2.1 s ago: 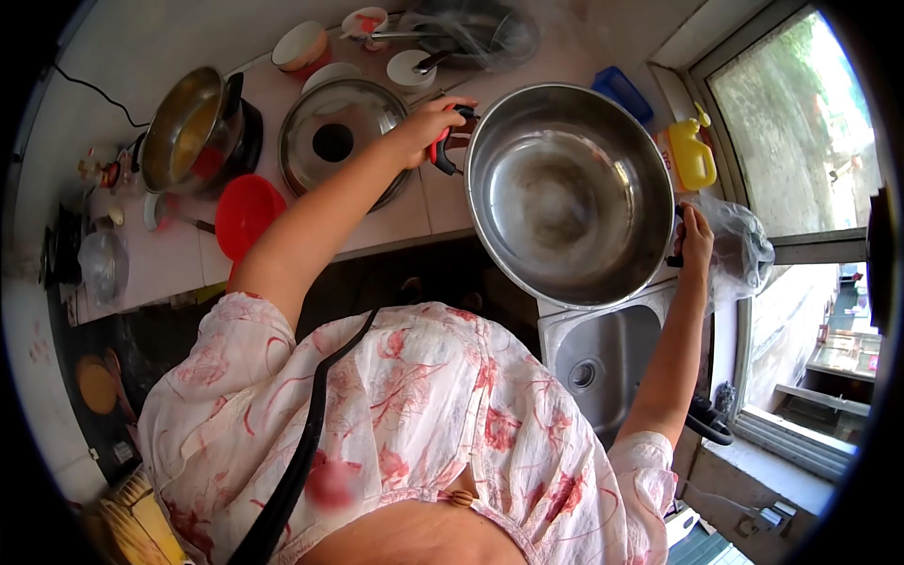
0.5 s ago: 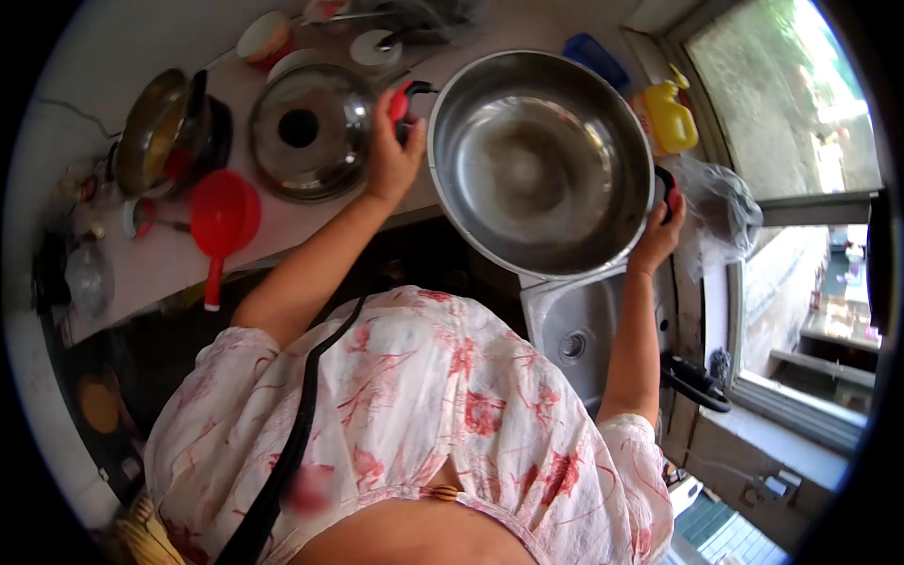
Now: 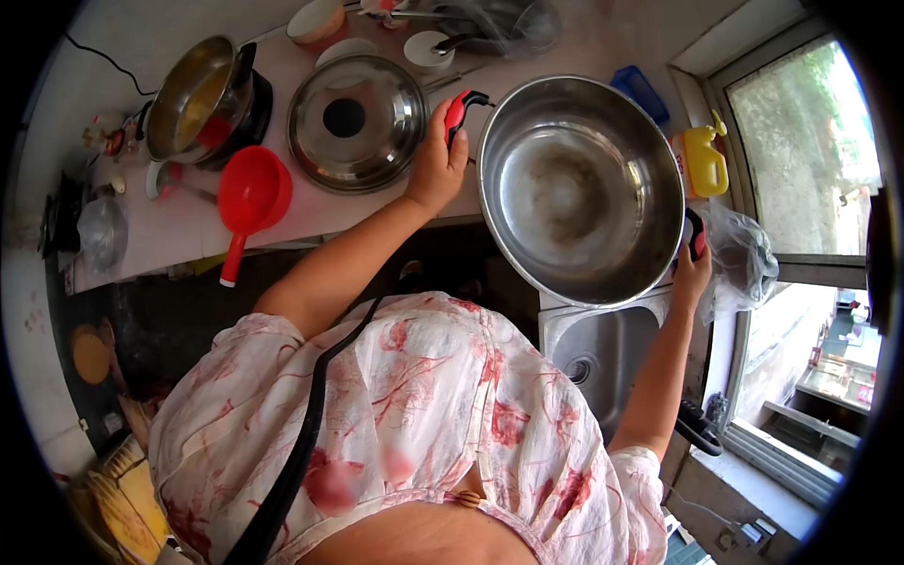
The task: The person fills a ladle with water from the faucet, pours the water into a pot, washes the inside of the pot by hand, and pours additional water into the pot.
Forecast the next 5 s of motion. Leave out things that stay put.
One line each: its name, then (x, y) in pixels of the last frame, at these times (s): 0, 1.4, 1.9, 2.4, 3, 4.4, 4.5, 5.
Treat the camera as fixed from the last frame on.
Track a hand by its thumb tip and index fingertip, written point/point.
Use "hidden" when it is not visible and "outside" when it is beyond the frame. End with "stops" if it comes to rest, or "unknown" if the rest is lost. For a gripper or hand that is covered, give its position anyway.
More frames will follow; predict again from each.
left hand: (470, 135)/(448, 100) (541, 191)/(537, 188) (564, 199)/(563, 194) (483, 104)/(484, 99) (480, 84)/(488, 91) (473, 130)/(456, 101) (475, 117)/(460, 90) (478, 92)/(481, 91)
right hand: (681, 244)/(692, 235) (608, 182)/(611, 188) (610, 201)/(607, 192) (690, 221)/(694, 205) (693, 206)/(685, 204) (691, 249)/(708, 247) (691, 248)/(709, 244) (629, 193)/(636, 190)

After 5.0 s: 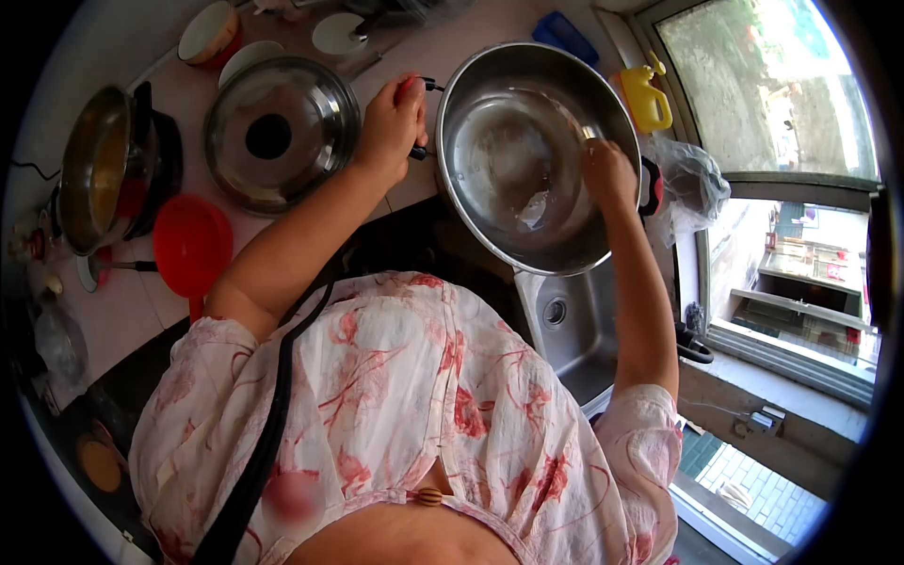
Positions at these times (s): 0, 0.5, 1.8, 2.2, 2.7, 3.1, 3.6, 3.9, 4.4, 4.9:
left hand: (424, 83)/(424, 78) (403, 81)/(418, 95) (405, 83)/(412, 98) (395, 83)/(406, 84) (415, 77)/(416, 100) (415, 78)/(423, 104) stops
right hand: (588, 152)/(592, 146) (484, 125)/(470, 125) (492, 283)/(512, 217) (425, 130)/(438, 85) (457, 186)/(456, 196) (572, 145)/(576, 165) (527, 70)/(528, 71) (586, 101)/(588, 101) (561, 87)/(557, 90) (494, 69)/(486, 77)

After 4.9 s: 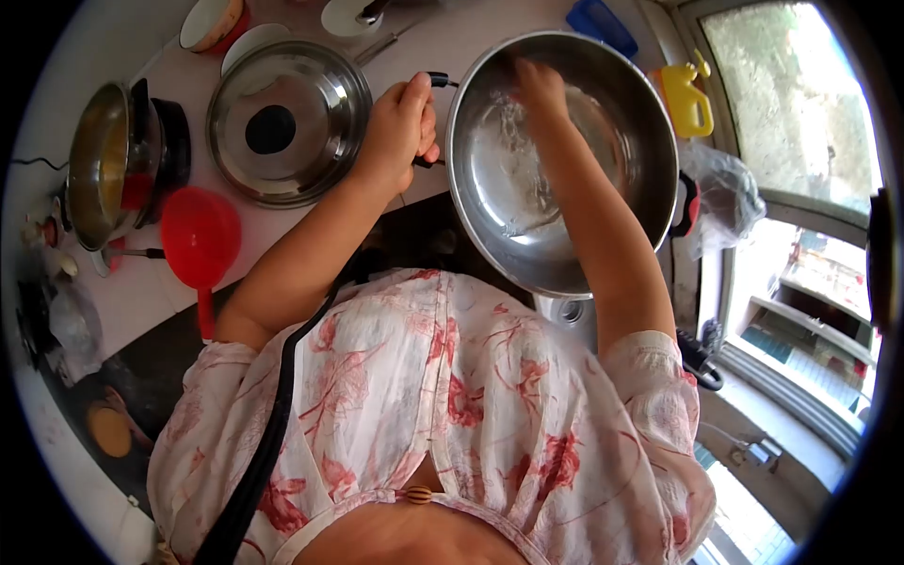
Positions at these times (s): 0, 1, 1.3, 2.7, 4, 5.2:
right hand: (520, 58)/(511, 65) (600, 268)/(603, 257) (615, 252)/(621, 242) (581, 218)/(585, 221) (580, 226)/(589, 232) (562, 184)/(561, 199)

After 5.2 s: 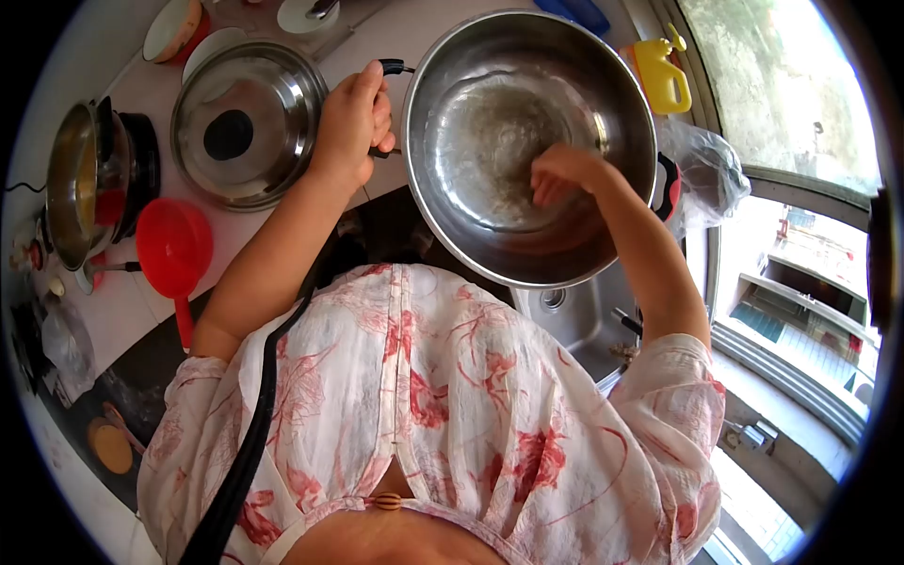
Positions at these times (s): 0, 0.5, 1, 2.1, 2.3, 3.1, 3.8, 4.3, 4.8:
right hand: (529, 168)/(530, 184) (537, 131)/(537, 149) (513, 181)/(515, 196) (520, 176)/(527, 193) (473, 119)/(472, 138) (479, 168)/(486, 182) (512, 81)/(504, 94) (498, 135)/(508, 143) (516, 129)/(513, 146)

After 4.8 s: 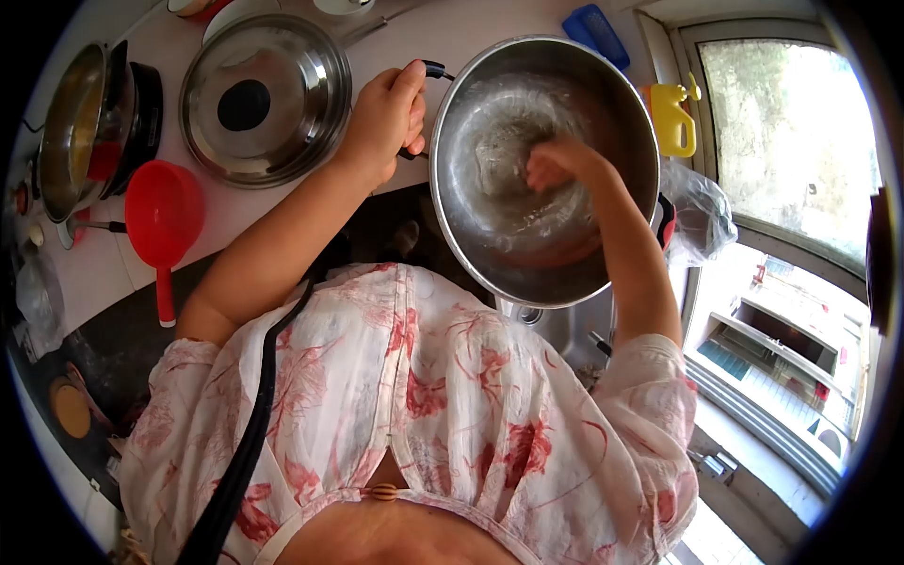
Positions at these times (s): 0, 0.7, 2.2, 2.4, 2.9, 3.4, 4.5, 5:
right hand: (528, 148)/(521, 164) (471, 207)/(472, 220) (484, 83)/(476, 93) (576, 144)/(579, 145) (500, 82)/(488, 87) (459, 211)/(462, 226) (530, 272)/(523, 269) (563, 206)/(564, 214)

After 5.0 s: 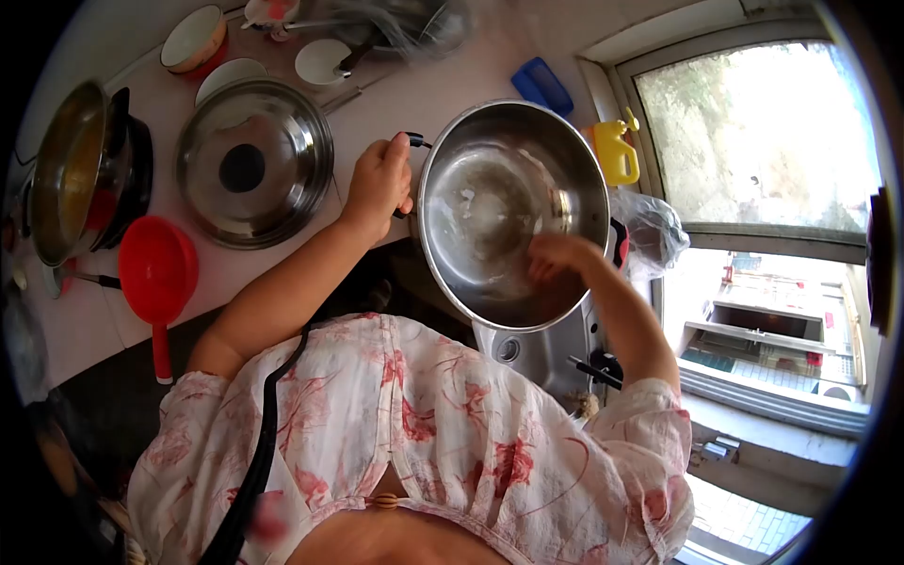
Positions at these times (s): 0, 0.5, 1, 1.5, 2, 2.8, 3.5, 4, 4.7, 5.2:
large steel electric pot with red and black handles: (514, 215) (516, 219) (564, 253) (599, 319) (604, 350) (637, 349) (627, 340) (620, 347) (570, 271) (532, 231)
left hand: (405, 135)/(407, 163) (409, 137)/(412, 160) (584, 152)/(575, 168) (720, 336)/(707, 330) (683, 428)/(680, 414) (663, 452)/(665, 437) (649, 457)/(656, 439) (639, 465)/(646, 440) (584, 183)/(571, 200) (445, 117)/(447, 133)
right hand: (527, 245)/(528, 252) (617, 250)/(632, 243) (616, 280)/(601, 278) (569, 328)/(569, 316) (573, 327)/(557, 310) (575, 322)/(564, 306) (568, 326)/(553, 312) (566, 332)/(550, 319) (613, 311)/(616, 303) (623, 269)/(625, 260)

